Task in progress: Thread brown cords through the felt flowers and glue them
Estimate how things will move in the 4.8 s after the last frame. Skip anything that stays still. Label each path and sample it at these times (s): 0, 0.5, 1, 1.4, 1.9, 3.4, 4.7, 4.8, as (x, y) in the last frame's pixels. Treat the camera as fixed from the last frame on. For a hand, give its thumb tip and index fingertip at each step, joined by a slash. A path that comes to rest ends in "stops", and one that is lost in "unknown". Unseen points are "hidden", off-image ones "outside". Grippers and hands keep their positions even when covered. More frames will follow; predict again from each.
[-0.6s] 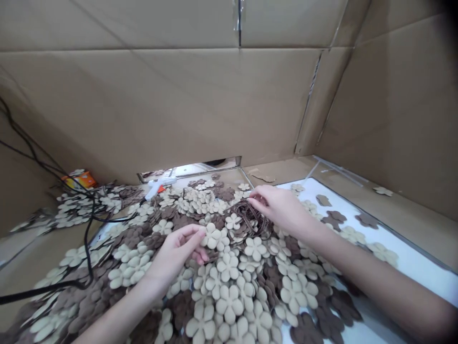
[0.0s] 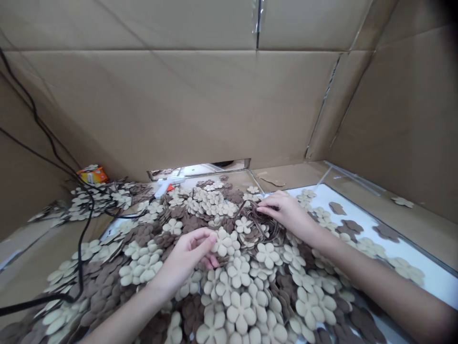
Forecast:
beige felt flower: (226, 243) (226, 252) (226, 259) (225, 271) (225, 277) (220, 260) (213, 254) (212, 251)
brown cord: (255, 214) (236, 229) (210, 232) (215, 235) (213, 239) (215, 233) (229, 221) (228, 221)
left hand: (221, 235)/(219, 244) (219, 244)/(225, 247) (219, 250)/(225, 254) (222, 258)/(226, 266) (221, 261)/(226, 270) (217, 253)/(223, 253) (209, 242)/(208, 255) (208, 239)/(208, 250)
right hand: (258, 209)/(257, 212) (238, 233)/(240, 233) (214, 234)/(209, 234) (219, 226)/(211, 222) (214, 235)/(213, 235) (222, 217)/(216, 224) (238, 206)/(239, 205) (237, 206)/(239, 205)

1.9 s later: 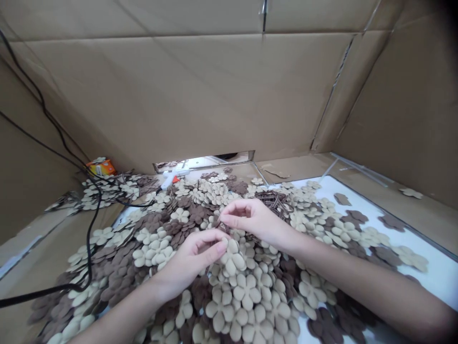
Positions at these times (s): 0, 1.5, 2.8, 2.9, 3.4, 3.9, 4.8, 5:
beige felt flower: (233, 258) (227, 244) (220, 238) (219, 235) (213, 218) (217, 220) (215, 217) (219, 221)
brown cord: (220, 224) (222, 219) (235, 207) (234, 207) (238, 214) (232, 226) (225, 235) (223, 241)
left hand: (228, 244)/(232, 252) (224, 237)/(230, 237) (216, 227)/(215, 239) (215, 225)/(215, 235) (210, 217)/(213, 220) (214, 218)/(214, 223) (213, 218)/(202, 219) (215, 221)/(206, 219)
right hand: (221, 219)/(220, 220) (228, 204)/(222, 211) (244, 193)/(245, 192) (244, 193)/(245, 193) (247, 200)/(250, 198) (239, 209)/(239, 207) (231, 223)/(227, 220) (229, 222)/(223, 219)

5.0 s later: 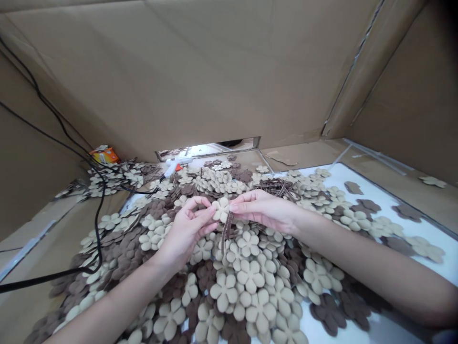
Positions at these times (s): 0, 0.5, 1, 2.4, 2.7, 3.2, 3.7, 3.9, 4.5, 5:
brown cord: (226, 229) (224, 220) stops
left hand: (218, 209)/(209, 207) (219, 211)/(216, 198) (229, 219)/(234, 225) (224, 218)/(229, 228) (223, 217)/(228, 227) (223, 218)/(227, 232) (224, 220)/(225, 237) (224, 219)/(226, 235) (234, 229)/(233, 228) (235, 231)/(234, 228)
right hand: (232, 211)/(226, 207) (232, 204)/(230, 201) (227, 213)/(225, 209) (229, 206)/(226, 199) (228, 211)/(227, 204) (227, 207)/(219, 202) (226, 211)/(222, 203) (227, 213)/(222, 208) (230, 203)/(228, 206) (232, 201)/(229, 204)

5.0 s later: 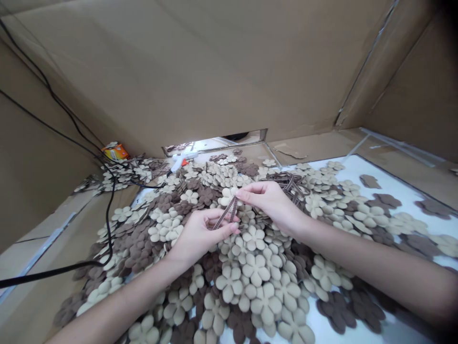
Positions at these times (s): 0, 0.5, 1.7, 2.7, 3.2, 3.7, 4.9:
brown cord: (228, 211) (228, 213) (231, 210) (231, 216) (227, 218) (225, 225) (226, 230)
left hand: (239, 225)/(239, 222) (215, 209)/(220, 208) (230, 219)/(222, 221) (229, 213)/(238, 221) (224, 204)/(230, 204) (224, 203)/(229, 207) (225, 206)/(226, 219)
right hand: (237, 195)/(234, 198) (233, 198)/(232, 200) (235, 198)/(232, 202) (232, 201)/(230, 205) (231, 204)/(230, 206) (228, 211)/(229, 210) (229, 211)/(237, 206)

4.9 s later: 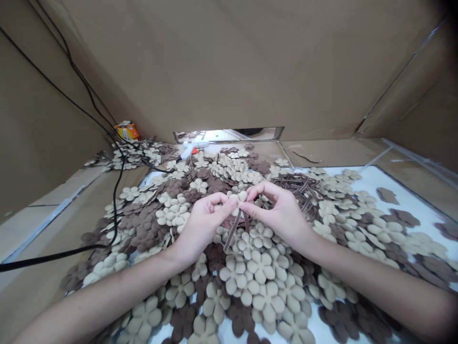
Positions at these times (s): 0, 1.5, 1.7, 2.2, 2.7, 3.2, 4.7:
brown cord: (237, 224) (245, 217) (243, 216) (243, 211) (247, 212) (250, 217) (243, 211)
left hand: (239, 199)/(238, 213) (245, 205)/(240, 197) (242, 202)/(238, 196) (236, 199)/(232, 195) (242, 200)/(241, 199) (246, 203)/(245, 202) (235, 196)/(239, 198)
right hand: (242, 205)/(249, 201) (250, 191)/(261, 193) (252, 186)/(259, 190) (245, 200)/(252, 187) (246, 202)/(253, 185) (259, 192)/(271, 184) (280, 188)/(284, 189)

